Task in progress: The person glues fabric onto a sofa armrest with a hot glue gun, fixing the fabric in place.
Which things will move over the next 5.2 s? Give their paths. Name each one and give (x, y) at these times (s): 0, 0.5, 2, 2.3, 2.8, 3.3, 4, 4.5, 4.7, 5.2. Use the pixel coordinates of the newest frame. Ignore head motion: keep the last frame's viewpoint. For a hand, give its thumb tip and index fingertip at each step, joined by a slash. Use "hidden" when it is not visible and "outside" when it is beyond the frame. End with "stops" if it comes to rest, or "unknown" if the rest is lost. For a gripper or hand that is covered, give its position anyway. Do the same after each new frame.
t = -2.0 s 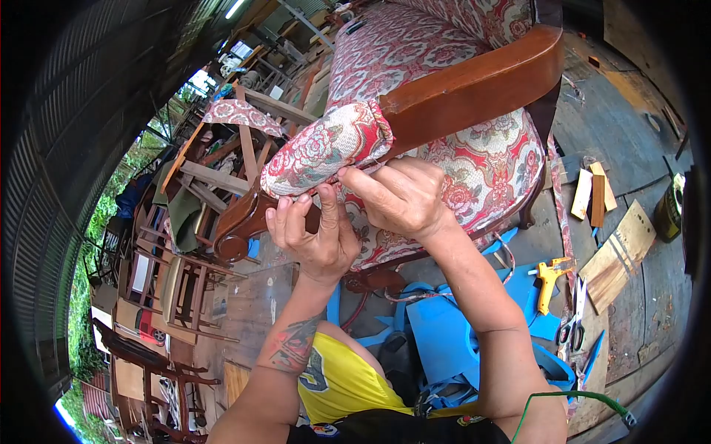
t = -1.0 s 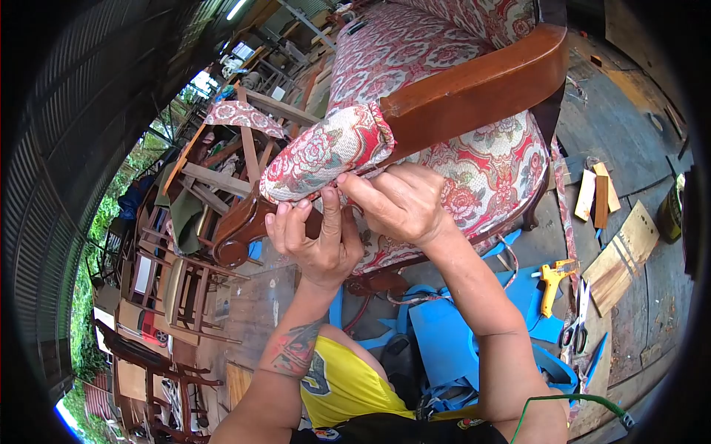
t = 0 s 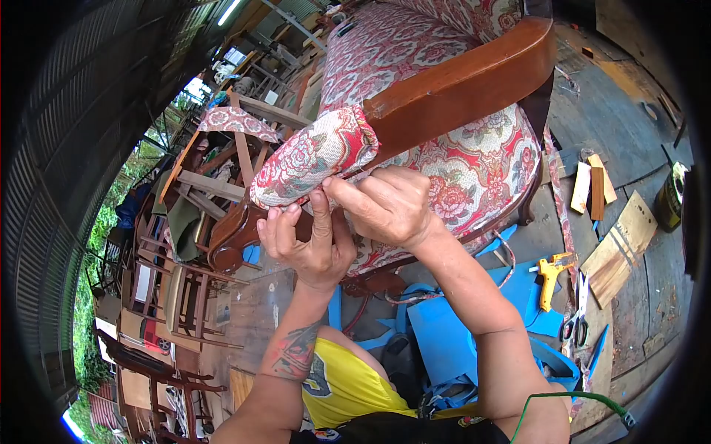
right hand: (346, 200)/(334, 182) (350, 196)/(338, 177) (336, 187)/(338, 178) (335, 187)/(337, 177) (330, 189)/(337, 177) (337, 189)/(338, 178) (331, 188)/(338, 177) (335, 187)/(338, 179) stops

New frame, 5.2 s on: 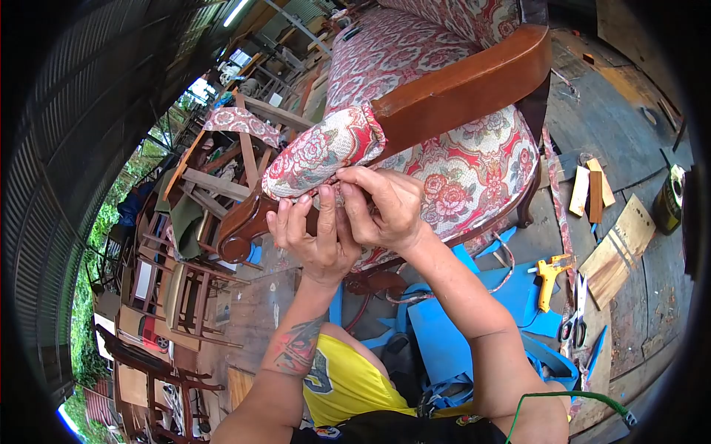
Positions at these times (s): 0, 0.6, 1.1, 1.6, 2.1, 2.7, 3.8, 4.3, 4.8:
left hand: (340, 210)/(328, 189) (343, 208)/(328, 187) (347, 208)/(327, 187) (360, 210)/(324, 187) unknown

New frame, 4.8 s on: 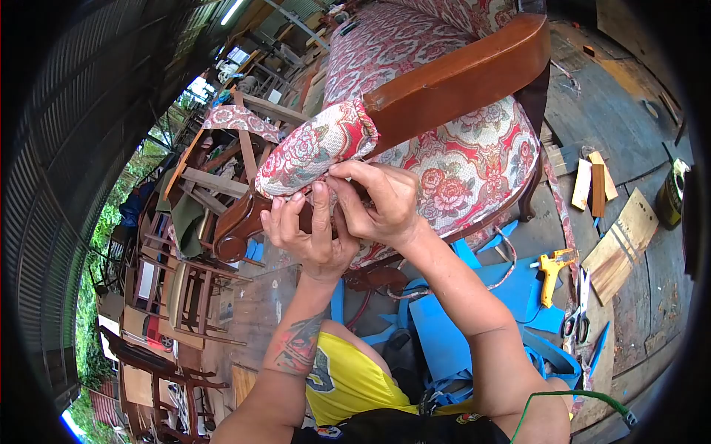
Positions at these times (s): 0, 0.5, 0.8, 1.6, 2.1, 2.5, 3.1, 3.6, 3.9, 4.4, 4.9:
floral fabric trim strip: (323, 176) (320, 179) (321, 178) (314, 184) (312, 185) (319, 179) stops
left hand: (339, 204)/(321, 184) (338, 207)/(316, 199) (334, 209)/(320, 206) (286, 203)/(258, 158) (302, 203)/(262, 137) (305, 196)/(275, 140) (311, 194)/(277, 141) (314, 195)/(276, 141) (308, 191)/(275, 145) (312, 190)/(276, 145) (315, 192)/(278, 144)

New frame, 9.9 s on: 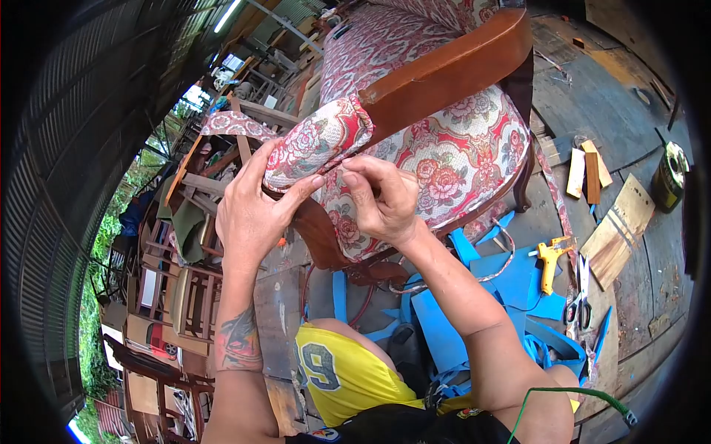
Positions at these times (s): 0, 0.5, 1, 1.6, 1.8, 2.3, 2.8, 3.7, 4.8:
left hand: (315, 180)/(278, 143) (317, 178)/(278, 145) (319, 178)/(279, 144) (306, 191)/(272, 140) (307, 193)/(278, 147) (304, 194)/(273, 149) (297, 195)/(271, 150) (310, 195)/(302, 165) (364, 162)/(350, 117)
right hand: (346, 173)/(351, 163) (337, 169)/(344, 167) (334, 171)/(340, 168) (327, 172)/(337, 170) (325, 171)/(335, 168) (326, 169)/(337, 169) (326, 169)/(337, 170) (325, 170)/(338, 169) (325, 171)/(345, 175)

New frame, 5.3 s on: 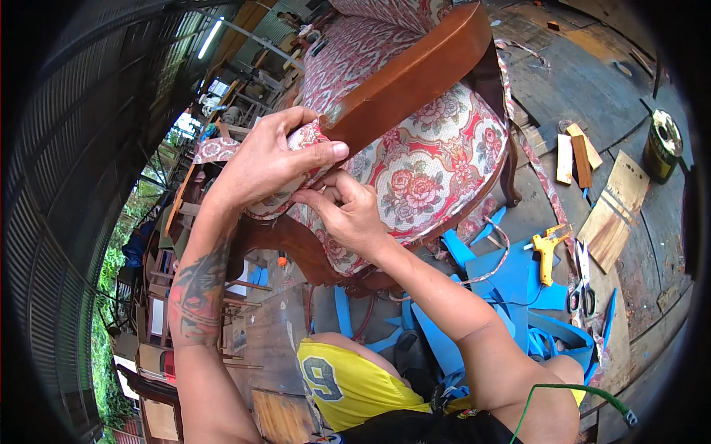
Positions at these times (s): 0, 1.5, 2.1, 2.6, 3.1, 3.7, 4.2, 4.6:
floral fabric trim strip: (302, 189) (291, 199) stops
left hand: (339, 154)/(319, 128) (285, 222)/(273, 176) (280, 224)/(272, 188) (280, 223)/(271, 193) (283, 218)/(271, 183) (289, 216)/(272, 185) stops

